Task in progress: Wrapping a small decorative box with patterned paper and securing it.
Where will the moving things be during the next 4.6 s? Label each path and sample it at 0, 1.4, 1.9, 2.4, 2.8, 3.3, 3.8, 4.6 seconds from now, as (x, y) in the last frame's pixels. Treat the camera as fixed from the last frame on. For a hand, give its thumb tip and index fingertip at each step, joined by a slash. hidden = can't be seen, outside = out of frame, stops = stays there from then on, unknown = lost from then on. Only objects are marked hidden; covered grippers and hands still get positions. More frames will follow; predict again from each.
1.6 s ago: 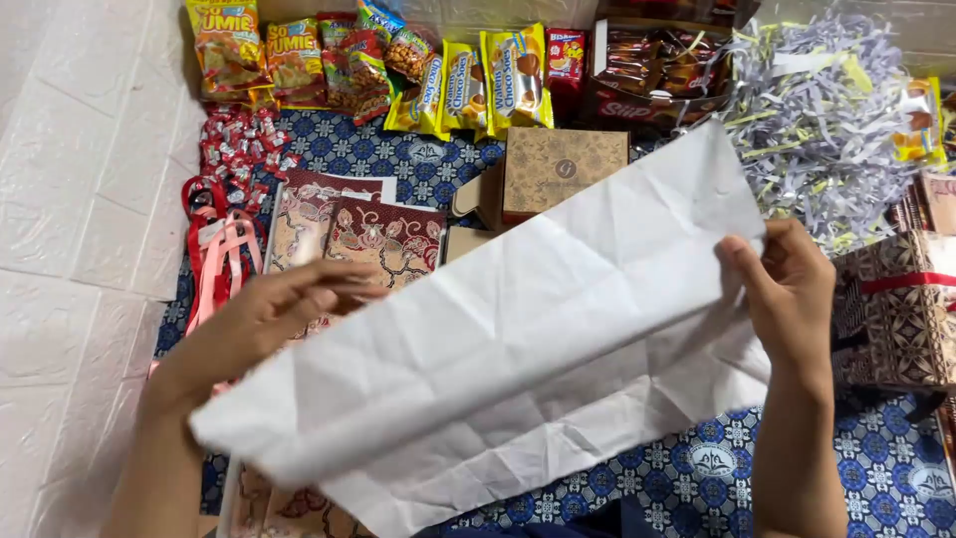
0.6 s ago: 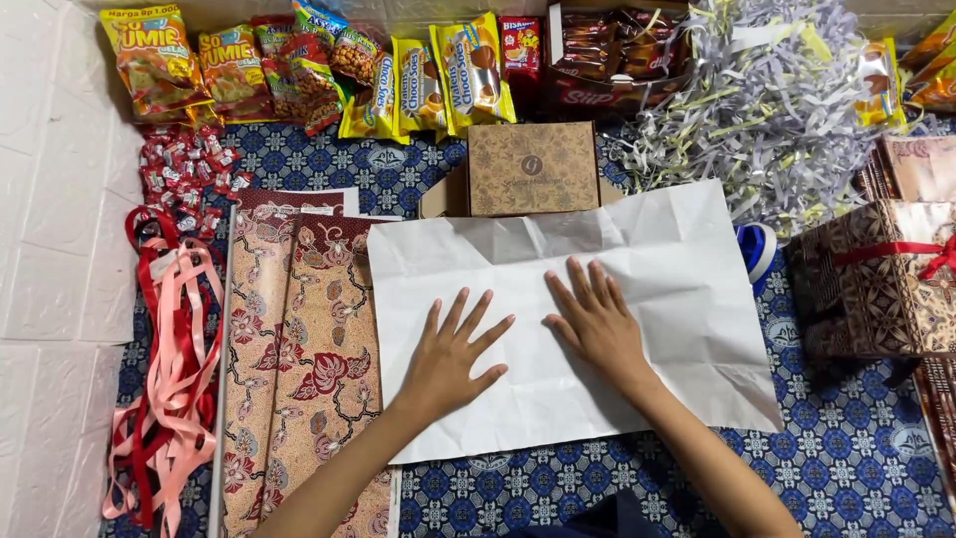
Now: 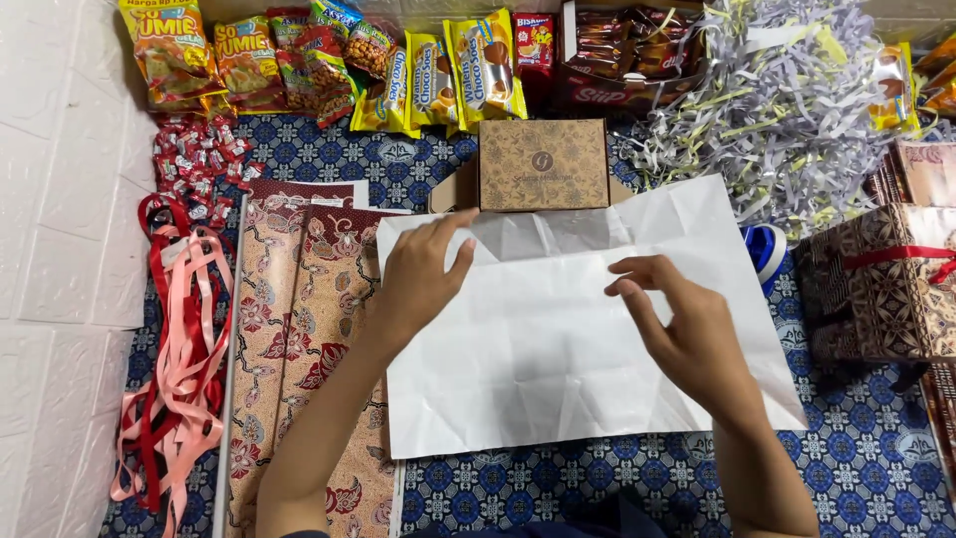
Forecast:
floral wrapping paper with white back: (583, 321) (583, 321) (583, 321) (583, 321) (583, 321) (561, 299) (531, 228) (534, 229)
small brown patterned box: (544, 164) (543, 301) (533, 323) (526, 322) (527, 323) (522, 314) (528, 257) (531, 248)
left hand: (473, 242)/(479, 212) (490, 257)/(493, 229) (484, 280)/(481, 262) (468, 282)/(463, 250) (395, 320)/(400, 309) (394, 348)/(406, 323) (463, 419)/(465, 373) (350, 348)/(333, 319)
right hand: (617, 289)/(612, 273) (613, 323)/(600, 292) (592, 350)/(577, 325) (603, 351)/(589, 321) (738, 334)/(765, 297) (735, 242)/(749, 207) (608, 53)/(603, 31) (616, 287)/(622, 251)

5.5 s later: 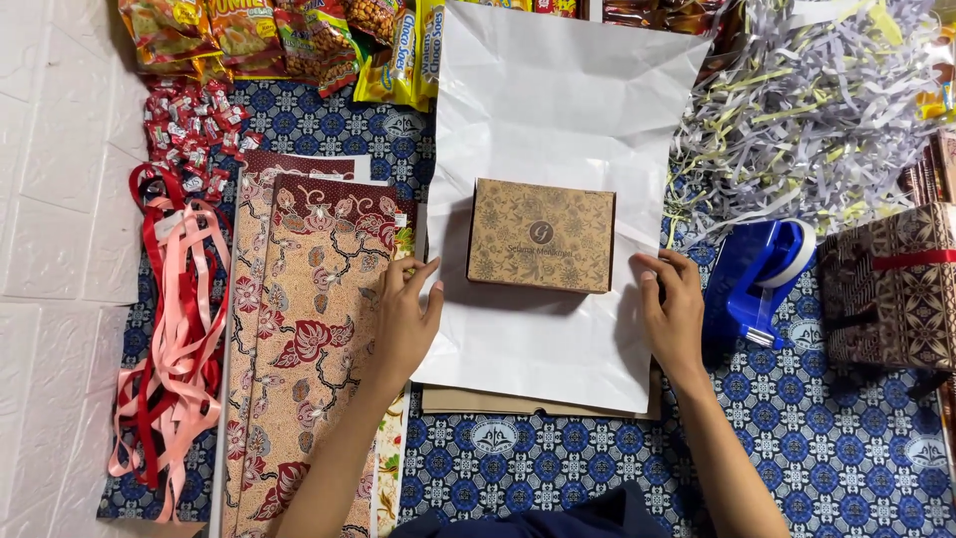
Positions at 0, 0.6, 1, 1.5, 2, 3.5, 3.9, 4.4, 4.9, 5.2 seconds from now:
floral wrapping paper with white back: (553, 212) (542, 216) (539, 210) (539, 210) (539, 210) (539, 210) (539, 210) (539, 210) (540, 181) (540, 179)
left hand: (438, 288)/(438, 264) (427, 287)/(438, 266) (444, 274)/(442, 244) (478, 289)/(470, 243) (480, 292)/(473, 245) (483, 294)/(472, 245) (467, 296)/(445, 245) (538, 290)/(543, 280) (559, 256)/(545, 250) (537, 248)/(536, 232)
right hand: (650, 275)/(639, 258) (652, 260)/(644, 238) (630, 260)/(629, 234) (600, 288)/(609, 250) (601, 290)/(610, 256) (601, 292)/(610, 258) (550, 368)/(547, 344) (546, 393)/(544, 373) (565, 273)/(567, 273) (553, 247)/(559, 245)

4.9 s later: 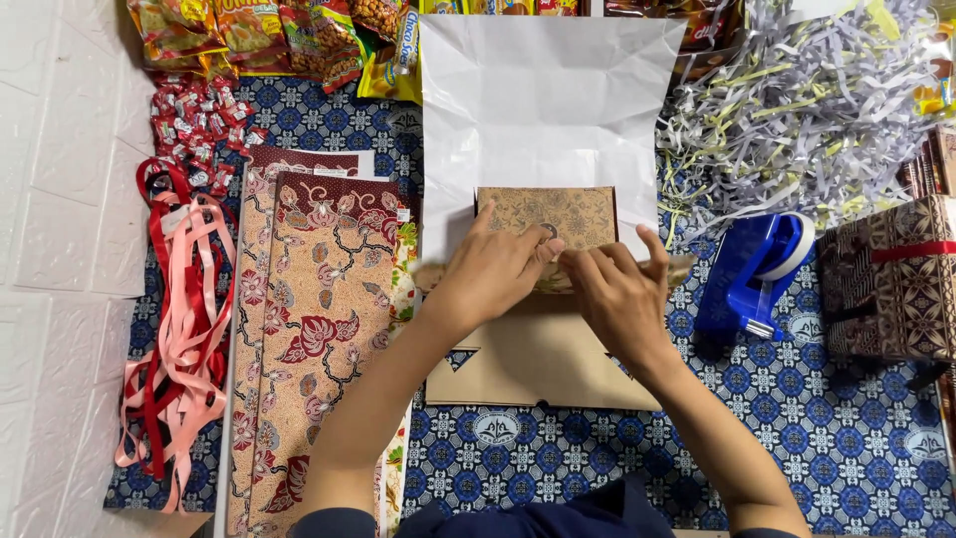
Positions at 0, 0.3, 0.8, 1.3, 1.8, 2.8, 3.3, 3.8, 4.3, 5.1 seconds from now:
floral wrapping paper with white back: (542, 172) (542, 171) (541, 168) (542, 170) (541, 169) (536, 176) (562, 235) (555, 251) (553, 254) (551, 244)
left hand: (561, 244)/(547, 240) (539, 238)/(537, 223) (459, 242)/(440, 205) (418, 243)/(432, 263) (544, 299)/(554, 264) (555, 311)/(558, 262) (545, 293)/(552, 282) (512, 336)/(516, 347) (510, 321)/(511, 324) (449, 260)/(436, 234)
right hand: (567, 262)/(569, 262) (555, 237)/(560, 235) (548, 237)/(563, 189) (551, 239)/(563, 188) (551, 238)/(562, 190) (576, 55)/(580, 52) (588, 260)/(577, 260) (567, 305)/(556, 305) (548, 321)/(552, 301) (544, 326)/(522, 302)

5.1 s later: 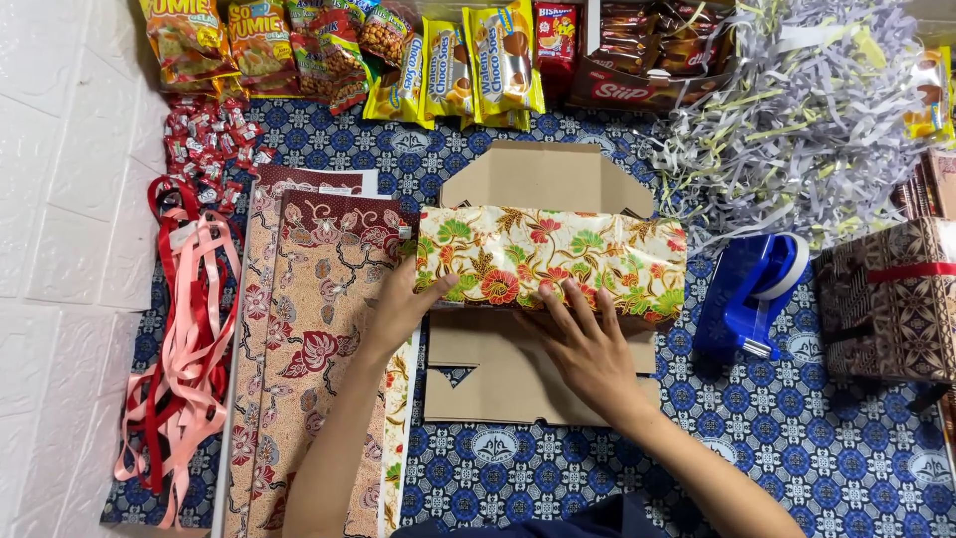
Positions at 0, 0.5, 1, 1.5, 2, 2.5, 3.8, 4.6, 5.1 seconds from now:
floral wrapping paper with white back: (551, 263) (550, 265) (549, 268) (553, 274) (549, 280) (550, 279) (552, 291) (549, 265) (551, 263)
left hand: (450, 278)/(438, 253) (480, 297)/(491, 284) (552, 371)/(554, 356) (552, 349)/(551, 339) (551, 376)/(549, 338) (543, 352)/(559, 331) (460, 311)/(411, 275) (432, 283)/(414, 256) (447, 201)/(428, 164)
right hand: (544, 344)/(521, 320) (550, 333)/(525, 321) (568, 326)/(538, 292) (553, 337)/(526, 305) (555, 340)/(526, 309) (557, 334)/(531, 300) (541, 350)/(522, 323) (566, 315)/(536, 295) (567, 313)/(538, 293)

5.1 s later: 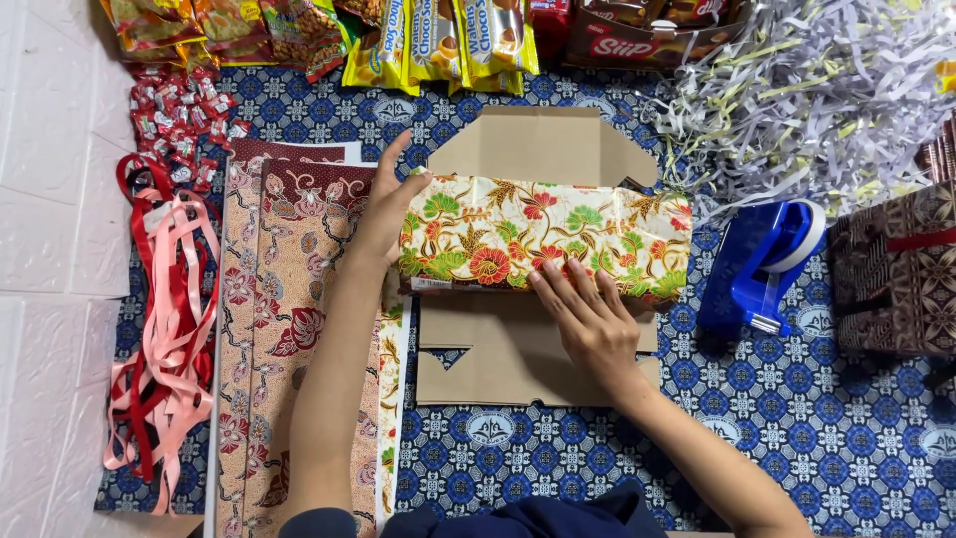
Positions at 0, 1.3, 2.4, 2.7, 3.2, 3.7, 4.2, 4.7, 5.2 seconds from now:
left hand: (431, 174)/(411, 133) (519, 289)/(544, 259) (515, 293)/(543, 262) (518, 292)/(543, 261) (521, 286)/(526, 276) (534, 308)/(517, 304) (560, 357)/(543, 334) (533, 326)/(531, 302) (531, 322)/(523, 301)
right hand: (563, 292)/(531, 272) (704, 190)/(717, 175) (686, 182)/(694, 149) (694, 180)/(727, 132) (555, 287)/(524, 251) (565, 298)/(514, 267) (541, 307)/(508, 270) (532, 308)/(495, 279) (531, 314)/(496, 283)

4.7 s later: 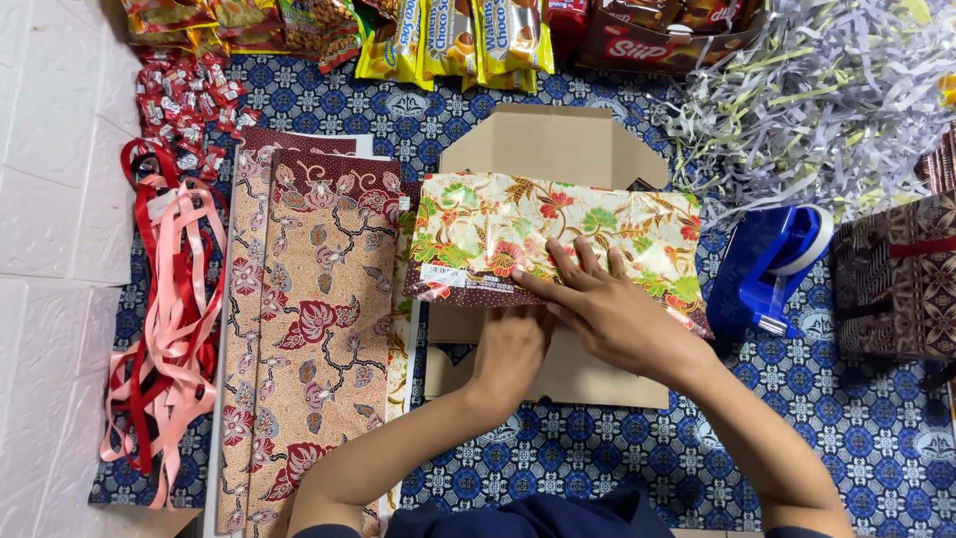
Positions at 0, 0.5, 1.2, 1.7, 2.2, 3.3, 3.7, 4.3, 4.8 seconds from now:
floral wrapping paper with white back: (557, 248) (556, 250) (557, 242) (558, 249) (558, 248) (555, 229) stops
left hand: (542, 323)/(541, 299) (543, 318)/(535, 298) (555, 337)/(564, 291) (545, 339)/(545, 298) (544, 346)/(543, 304) (538, 319)/(536, 285) (540, 322)/(538, 292) (531, 320)/(528, 314) (531, 319)/(534, 298)
right hand: (550, 304)/(512, 275) (548, 310)/(513, 279) (566, 302)/(526, 267) (554, 310)/(516, 271) (554, 308)/(517, 271) (544, 282)/(512, 253) (541, 279)/(510, 250) (547, 287)/(512, 260) (547, 287)/(513, 259)

